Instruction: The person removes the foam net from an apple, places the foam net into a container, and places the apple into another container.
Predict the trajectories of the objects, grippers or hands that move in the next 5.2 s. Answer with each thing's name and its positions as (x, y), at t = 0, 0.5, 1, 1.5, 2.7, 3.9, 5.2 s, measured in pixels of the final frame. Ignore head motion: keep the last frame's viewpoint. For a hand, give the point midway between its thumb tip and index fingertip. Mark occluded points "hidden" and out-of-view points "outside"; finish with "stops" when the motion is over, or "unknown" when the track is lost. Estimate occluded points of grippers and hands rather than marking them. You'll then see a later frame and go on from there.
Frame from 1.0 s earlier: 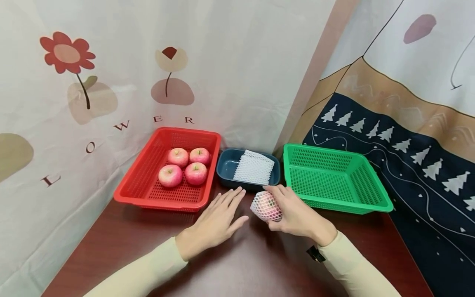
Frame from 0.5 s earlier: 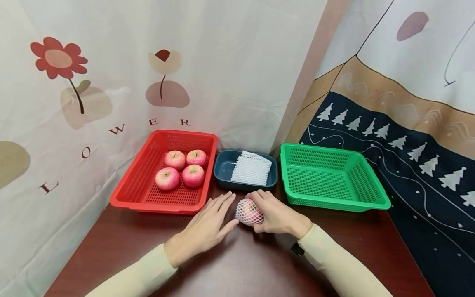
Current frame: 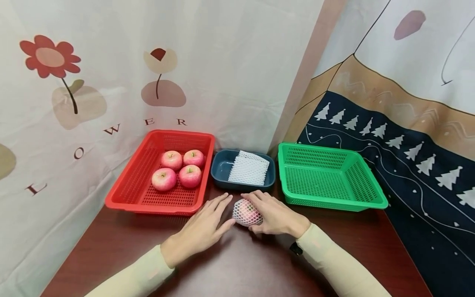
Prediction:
red apple: (247, 212) (247, 212) (249, 207) (248, 209) (242, 213) (234, 209) (224, 199)
white foam net sleeve: (246, 212) (246, 212) (248, 208) (247, 209) (249, 211) (248, 207) (258, 195)
left hand: (226, 209) (227, 212) (228, 211) (229, 207) (237, 213) (232, 208) (223, 200)
right hand: (239, 212) (237, 213) (239, 208) (237, 210) (236, 207) (246, 209) (258, 190)

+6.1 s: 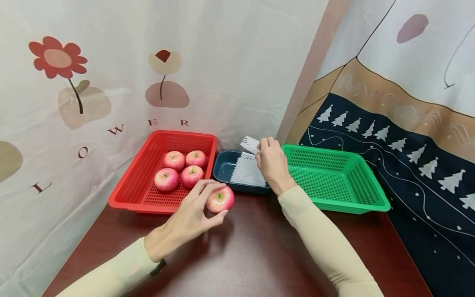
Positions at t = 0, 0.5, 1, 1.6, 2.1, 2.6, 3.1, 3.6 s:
red apple: (220, 199) (211, 194) (204, 186) (195, 179) (192, 178) (191, 184) (191, 190) (189, 196)
white foam net sleeve: (252, 146) (249, 165) stops
left hand: (219, 200) (210, 196) (203, 186) (193, 179) (189, 178) (190, 183) (189, 190) (187, 195)
right hand: (253, 150) (238, 171) (238, 173) (245, 164) (257, 163) (274, 165) (281, 170) (282, 171)

